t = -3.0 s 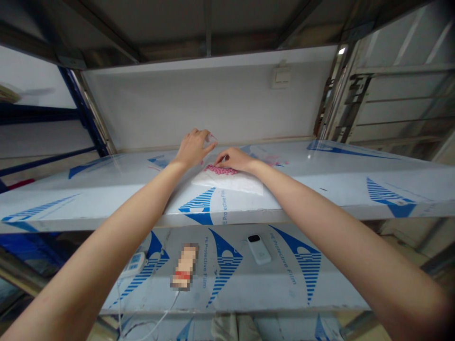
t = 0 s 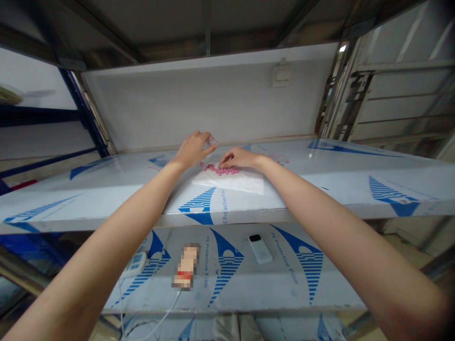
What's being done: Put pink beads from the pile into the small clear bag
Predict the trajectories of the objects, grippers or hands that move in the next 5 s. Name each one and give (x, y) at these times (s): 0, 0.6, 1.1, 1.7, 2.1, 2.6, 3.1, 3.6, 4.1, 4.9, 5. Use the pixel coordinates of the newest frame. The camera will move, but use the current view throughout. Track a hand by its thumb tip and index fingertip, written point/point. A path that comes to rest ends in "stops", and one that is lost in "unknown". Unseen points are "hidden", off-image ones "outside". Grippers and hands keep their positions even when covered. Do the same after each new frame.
left hand: (217, 146)/(213, 143) (220, 149)/(216, 146) (220, 147)/(216, 144) (218, 138)/(215, 133) (216, 139)/(214, 130) (220, 146)/(217, 139) (219, 145)/(215, 137) (219, 145)/(215, 138) (223, 147)/(218, 141) stops
right hand: (221, 168)/(218, 169) (223, 141)/(223, 141) (225, 139)/(223, 141) (222, 160)/(220, 162) (219, 168)/(217, 169) (224, 137)/(223, 137) (223, 156)/(220, 157) (223, 164)/(224, 164) unknown

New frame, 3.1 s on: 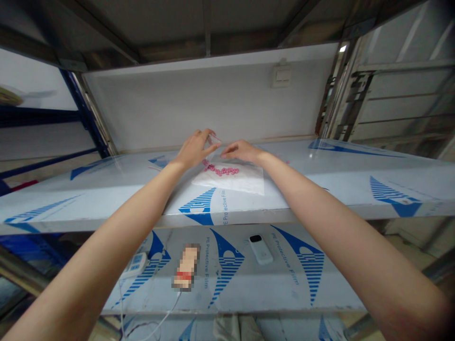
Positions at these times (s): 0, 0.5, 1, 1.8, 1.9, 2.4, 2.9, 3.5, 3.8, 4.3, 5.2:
small clear zip bag: (210, 151) (210, 151) (213, 151) (212, 152) (212, 152) (213, 153) (213, 153) (216, 145) (216, 146) (213, 146) (225, 146)
left hand: (219, 145)/(215, 137) (219, 145)/(215, 138) (223, 147)/(219, 141) (223, 147)/(218, 142) (223, 147)/(218, 142) (224, 148)/(218, 145) (224, 149)/(218, 145) (210, 127)/(212, 128) (209, 130)/(210, 131) (207, 127)/(207, 130) (217, 131)/(215, 134)

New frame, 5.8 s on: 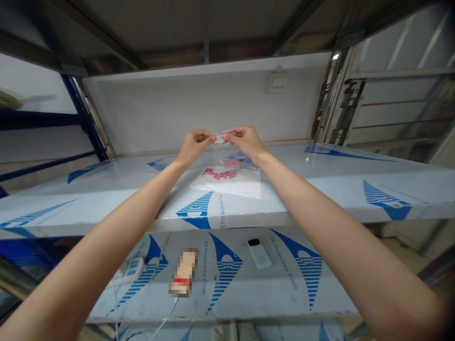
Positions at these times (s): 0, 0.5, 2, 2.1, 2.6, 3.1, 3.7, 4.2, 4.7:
small clear zip bag: (225, 151) (224, 153) (271, 162) (271, 162) (271, 162) (271, 162) (271, 162) hidden hidden
small clear zip bag: hidden hidden (216, 152) (215, 152) (212, 142) (210, 142) (219, 149) (217, 151) (220, 148)
left hand: (217, 137)/(215, 140) (218, 138)/(216, 142) (219, 148)/(216, 152) (220, 148)/(216, 153) (223, 153)/(218, 155) (218, 150)/(215, 156) (220, 148)/(216, 157) (209, 145)/(208, 148) (227, 155)/(226, 134)
right hand: (219, 136)/(221, 139) (219, 138)/(221, 141) (213, 146)/(218, 153) (214, 144)/(218, 152) (218, 145)/(218, 152) (215, 147)/(214, 150) (220, 148)/(217, 153) (226, 147)/(223, 153) (224, 144)/(223, 148)

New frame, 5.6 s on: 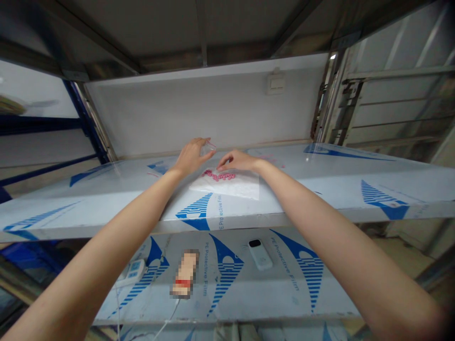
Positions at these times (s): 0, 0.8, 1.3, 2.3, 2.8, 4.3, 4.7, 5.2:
left hand: (215, 151)/(211, 140) (222, 156)/(221, 149) (219, 153)/(216, 147) (221, 155)/(220, 150) (219, 155)/(217, 151) (223, 157)/(221, 154) (217, 153)/(215, 150) (218, 156)/(216, 153)
right hand: (221, 170)/(219, 170) (221, 146)/(221, 145) (225, 162)/(223, 162) (227, 147)/(225, 150) (225, 172)/(224, 173) (222, 150)/(220, 151) (227, 168)/(225, 168) (226, 172)/(226, 173)

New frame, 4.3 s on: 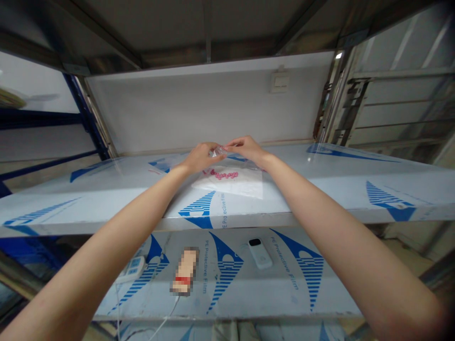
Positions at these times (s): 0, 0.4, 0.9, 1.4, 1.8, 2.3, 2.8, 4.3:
right hand: (225, 148)/(223, 149) (230, 166)/(227, 166) (229, 171)/(228, 172) (227, 148)/(228, 151) (234, 173)/(237, 172) (228, 150)/(230, 151) (230, 159)/(230, 160) (231, 172)/(230, 173)

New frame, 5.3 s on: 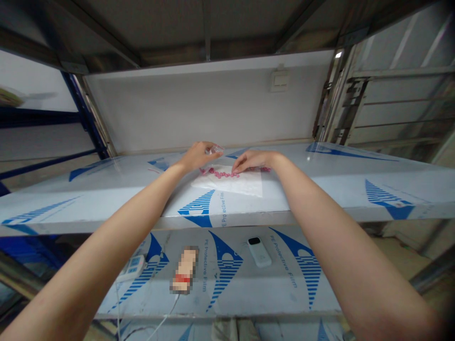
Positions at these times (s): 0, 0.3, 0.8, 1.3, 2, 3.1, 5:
small clear zip bag: (210, 157) (212, 158) (212, 157) (215, 155) (228, 155) (229, 153) hidden
left hand: (223, 153)/(220, 153) (225, 154)/(222, 154) (226, 154)/(224, 147) (212, 135)/(211, 138) (222, 138)/(221, 142) (224, 138)/(225, 142) (186, 156)/(186, 154)
right hand: (235, 176)/(233, 174) (228, 152)/(229, 152) (219, 149)/(224, 157) (223, 142)/(224, 141) (230, 135)/(238, 126) (228, 137)/(228, 139) (230, 154)/(233, 159)

